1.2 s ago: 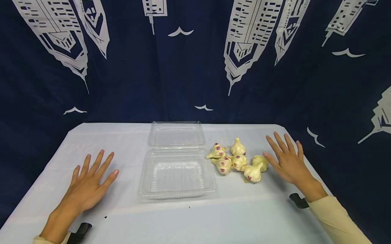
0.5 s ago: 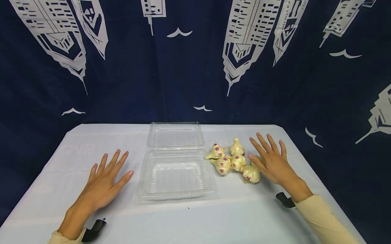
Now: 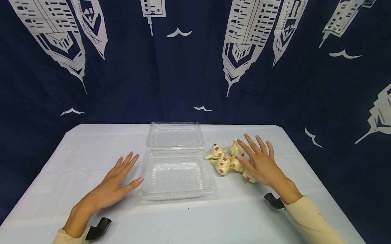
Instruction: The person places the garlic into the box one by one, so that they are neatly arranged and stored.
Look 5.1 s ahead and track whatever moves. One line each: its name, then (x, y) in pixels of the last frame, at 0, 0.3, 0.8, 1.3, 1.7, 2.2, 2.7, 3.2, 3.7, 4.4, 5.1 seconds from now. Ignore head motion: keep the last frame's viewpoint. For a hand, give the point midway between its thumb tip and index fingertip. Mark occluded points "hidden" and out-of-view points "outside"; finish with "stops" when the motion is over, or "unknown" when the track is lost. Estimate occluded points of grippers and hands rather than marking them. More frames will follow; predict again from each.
garlic bulb: (223, 165) (223, 165) (223, 165) (223, 165) (220, 165) (220, 166) (221, 164) (221, 160) (218, 156) (208, 154) (197, 152)
right hand: (242, 148) (234, 151) (223, 154) (220, 161) (219, 165) (220, 166) (220, 164) (220, 160) (218, 155) (207, 155) (195, 153)

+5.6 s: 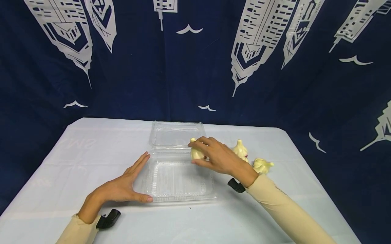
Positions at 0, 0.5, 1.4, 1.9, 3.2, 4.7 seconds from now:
garlic bulb: (197, 152) (190, 152) (172, 155) (163, 159) (157, 165) (160, 165)
right hand: (195, 154) (187, 155) (169, 156) (161, 160) (156, 163) (171, 153)

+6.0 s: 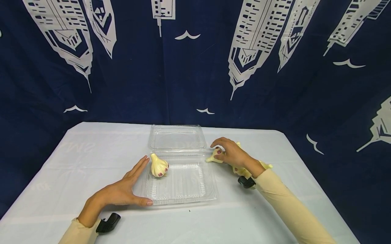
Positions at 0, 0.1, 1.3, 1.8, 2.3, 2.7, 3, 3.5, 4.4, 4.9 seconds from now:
garlic bulb: (218, 156) (217, 156) (222, 152) (225, 149) (222, 148) (217, 149) (213, 152) (204, 155) (185, 165) (173, 176)
right hand: (217, 151) (218, 152) (223, 151) (226, 149) (223, 149) (217, 151) (211, 152) (200, 153) (184, 164) (172, 174)

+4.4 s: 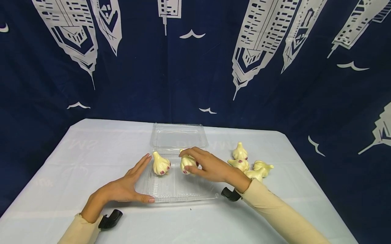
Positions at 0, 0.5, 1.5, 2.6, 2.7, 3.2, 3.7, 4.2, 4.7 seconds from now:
garlic bulb: (188, 163) (176, 175) (159, 187) (159, 186) stops
right hand: (187, 163) (175, 173) (158, 188) (159, 183) (160, 182) (171, 175) (200, 162) (228, 159) (237, 163)

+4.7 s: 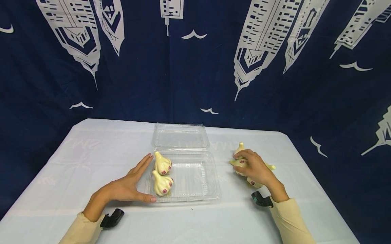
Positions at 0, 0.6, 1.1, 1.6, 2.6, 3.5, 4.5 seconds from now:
garlic bulb: (241, 165) (241, 166) (240, 166) (238, 163) (229, 152) (210, 153) (191, 157)
right hand: (239, 163) (239, 165) (238, 165) (236, 161) (226, 151) (207, 153) (187, 158)

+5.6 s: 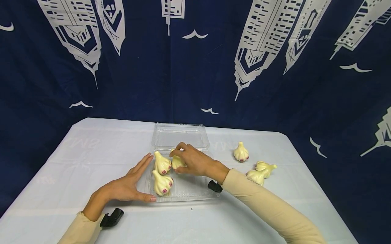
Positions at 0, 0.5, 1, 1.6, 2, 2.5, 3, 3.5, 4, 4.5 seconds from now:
garlic bulb: (178, 162) (181, 165) (183, 168) (180, 167) stops
right hand: (177, 164) (177, 163) (180, 160) (178, 156) (192, 149) (219, 146) (235, 146) (241, 151) (241, 153) (238, 154)

